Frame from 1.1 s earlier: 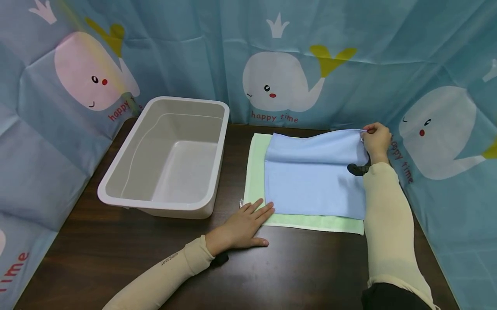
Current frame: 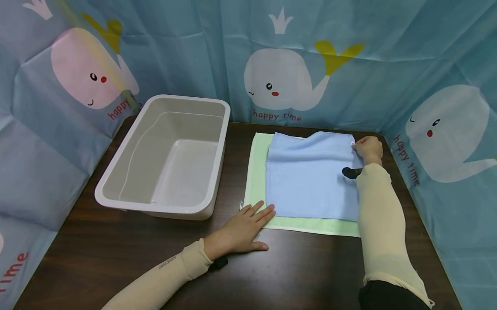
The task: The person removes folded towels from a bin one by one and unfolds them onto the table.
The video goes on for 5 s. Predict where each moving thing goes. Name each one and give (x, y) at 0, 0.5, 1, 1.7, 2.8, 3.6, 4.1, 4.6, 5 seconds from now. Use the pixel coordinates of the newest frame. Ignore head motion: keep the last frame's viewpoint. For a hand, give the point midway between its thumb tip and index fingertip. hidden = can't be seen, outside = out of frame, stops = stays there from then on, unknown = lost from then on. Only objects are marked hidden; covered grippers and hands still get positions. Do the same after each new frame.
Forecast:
light green towel: (256, 179) (255, 183) (253, 187) (251, 191) stops
left hand: (268, 232) (264, 239) (262, 243) unknown
right hand: (353, 146) (355, 150) (351, 142) (274, 142) (266, 133) (293, 135) (346, 143) stops

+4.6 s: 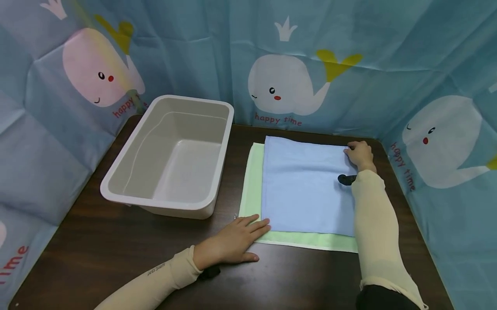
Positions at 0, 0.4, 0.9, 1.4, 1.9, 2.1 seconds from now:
right hand: (345, 147) (348, 146) (348, 148) (336, 140) (268, 138) (266, 139)

